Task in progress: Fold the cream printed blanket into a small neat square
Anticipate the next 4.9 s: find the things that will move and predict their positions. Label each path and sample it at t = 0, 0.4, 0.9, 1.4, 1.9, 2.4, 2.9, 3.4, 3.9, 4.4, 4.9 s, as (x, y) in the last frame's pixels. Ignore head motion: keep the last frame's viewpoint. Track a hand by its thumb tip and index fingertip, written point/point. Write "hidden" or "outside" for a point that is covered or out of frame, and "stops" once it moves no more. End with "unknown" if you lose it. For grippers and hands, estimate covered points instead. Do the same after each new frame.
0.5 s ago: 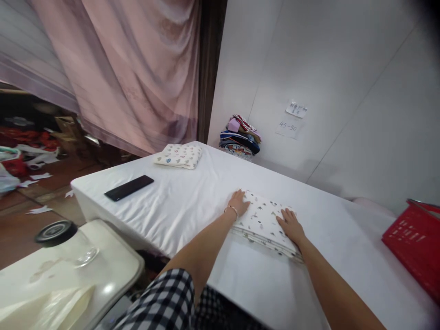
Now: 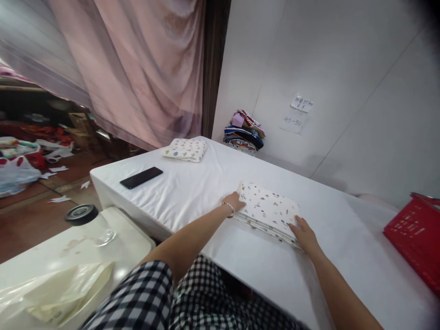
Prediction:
left hand: (245, 203)/(238, 196) (227, 188)/(227, 189) (227, 202)/(226, 193) (224, 199)/(224, 193) (229, 198)/(227, 197) (228, 197)/(228, 198) (229, 196)/(228, 197) (243, 209)/(246, 207) (243, 208)/(244, 209) (244, 210)/(245, 209) (247, 214)/(249, 209)
right hand: (290, 224)/(295, 217) (284, 229)/(285, 223) (244, 208)/(242, 206) (244, 209)/(242, 212) (243, 214)/(240, 210) (262, 229)/(259, 221) (281, 242)/(278, 237) (267, 227)/(264, 222) (267, 229)/(264, 224) (267, 228)/(264, 223) (269, 224)/(265, 226)

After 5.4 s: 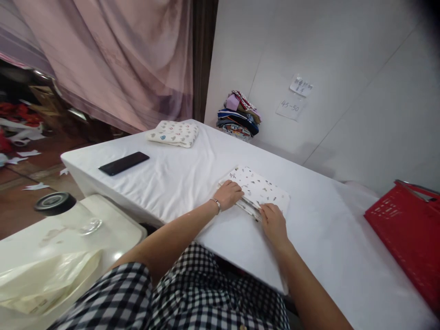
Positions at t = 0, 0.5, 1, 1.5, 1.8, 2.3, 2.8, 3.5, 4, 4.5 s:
left hand: (241, 197)/(242, 198) (239, 206)/(242, 199) (239, 202)/(241, 199) (231, 196)/(236, 194) (234, 184)/(237, 185) (230, 188)/(233, 189) (227, 190)/(232, 190) (220, 191)/(229, 188) (239, 196)/(240, 188) (239, 196)/(241, 189)
right hand: (262, 210)/(257, 208) (257, 217)/(255, 212) (259, 213)/(256, 211) (258, 214)/(255, 212) (264, 208)/(262, 205) (259, 212)/(257, 210) (257, 214)/(255, 211) (259, 216)/(255, 211) (272, 224)/(269, 214) (276, 226)/(272, 224)

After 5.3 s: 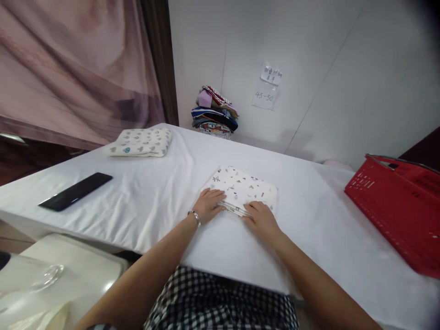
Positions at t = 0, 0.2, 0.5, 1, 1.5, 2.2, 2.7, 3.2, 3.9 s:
left hand: (223, 206)/(227, 196) (224, 202)/(227, 198) (223, 205)/(226, 201) (226, 210)/(236, 207) (226, 211)/(236, 207) (204, 188)/(203, 189) (203, 189)/(202, 192) (202, 192)/(201, 194) (202, 198)/(206, 190)
right hand: (245, 217)/(243, 209) (248, 211)/(245, 208) (246, 215)/(243, 211) (243, 209)/(239, 200) (245, 192)/(245, 184) (237, 193)/(237, 186) (222, 207)/(218, 196) (221, 200)/(218, 200) (215, 199)/(213, 200)

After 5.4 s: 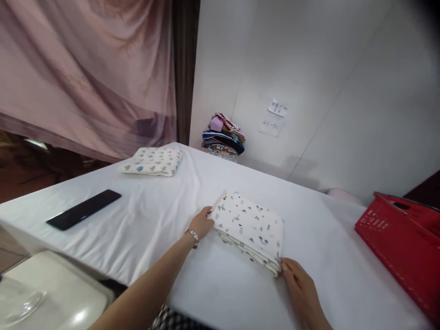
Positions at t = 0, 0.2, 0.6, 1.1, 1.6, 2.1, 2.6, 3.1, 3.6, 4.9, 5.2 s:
cream printed blanket: (248, 227) (248, 225) (254, 226) (253, 230) (258, 232) (257, 231) stops
left hand: (210, 222)/(211, 208) (217, 212)/(211, 205) (222, 227)/(216, 214) (229, 238)/(222, 225) (230, 237)/(224, 230) (225, 206)/(224, 205) (227, 204)/(225, 206) (223, 203)/(223, 205) (226, 203)/(226, 204) (222, 200)/(223, 200) (221, 198)/(223, 199)
right hand: (284, 267)/(280, 260) (280, 247)/(285, 241) (284, 237)/(292, 225) (265, 221)/(266, 208) (231, 215)/(232, 206) (233, 214)/(233, 206) (233, 214)/(233, 206) (233, 213)/(234, 205) (232, 214)/(233, 206) (232, 213)/(237, 204) unknown

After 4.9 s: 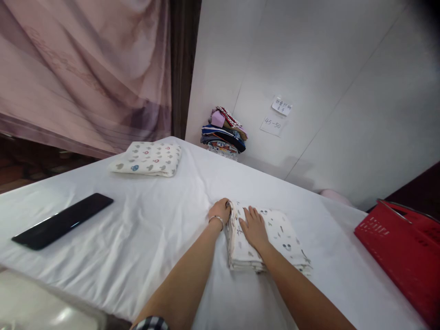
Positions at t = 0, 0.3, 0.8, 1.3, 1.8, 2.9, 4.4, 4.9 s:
cream printed blanket: (266, 238) (266, 238) (266, 239) (260, 236) (256, 236) (266, 237) (270, 240) (267, 236)
left hand: (229, 205)/(230, 204) (229, 203)/(231, 204) (228, 203)/(230, 203) (226, 203)/(228, 201) (226, 204)/(229, 201) (226, 206)/(229, 200) (233, 220)/(230, 223) (237, 212)/(228, 213)

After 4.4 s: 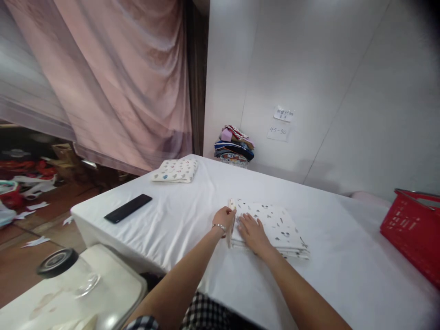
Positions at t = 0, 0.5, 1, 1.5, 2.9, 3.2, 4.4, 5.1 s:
left hand: (234, 211)/(233, 214) (239, 205)/(233, 207) (235, 203)/(233, 205) (233, 199)/(232, 203) (236, 223)/(232, 215) (240, 227)/(233, 218) (238, 250)/(248, 240) (254, 239)/(249, 227)

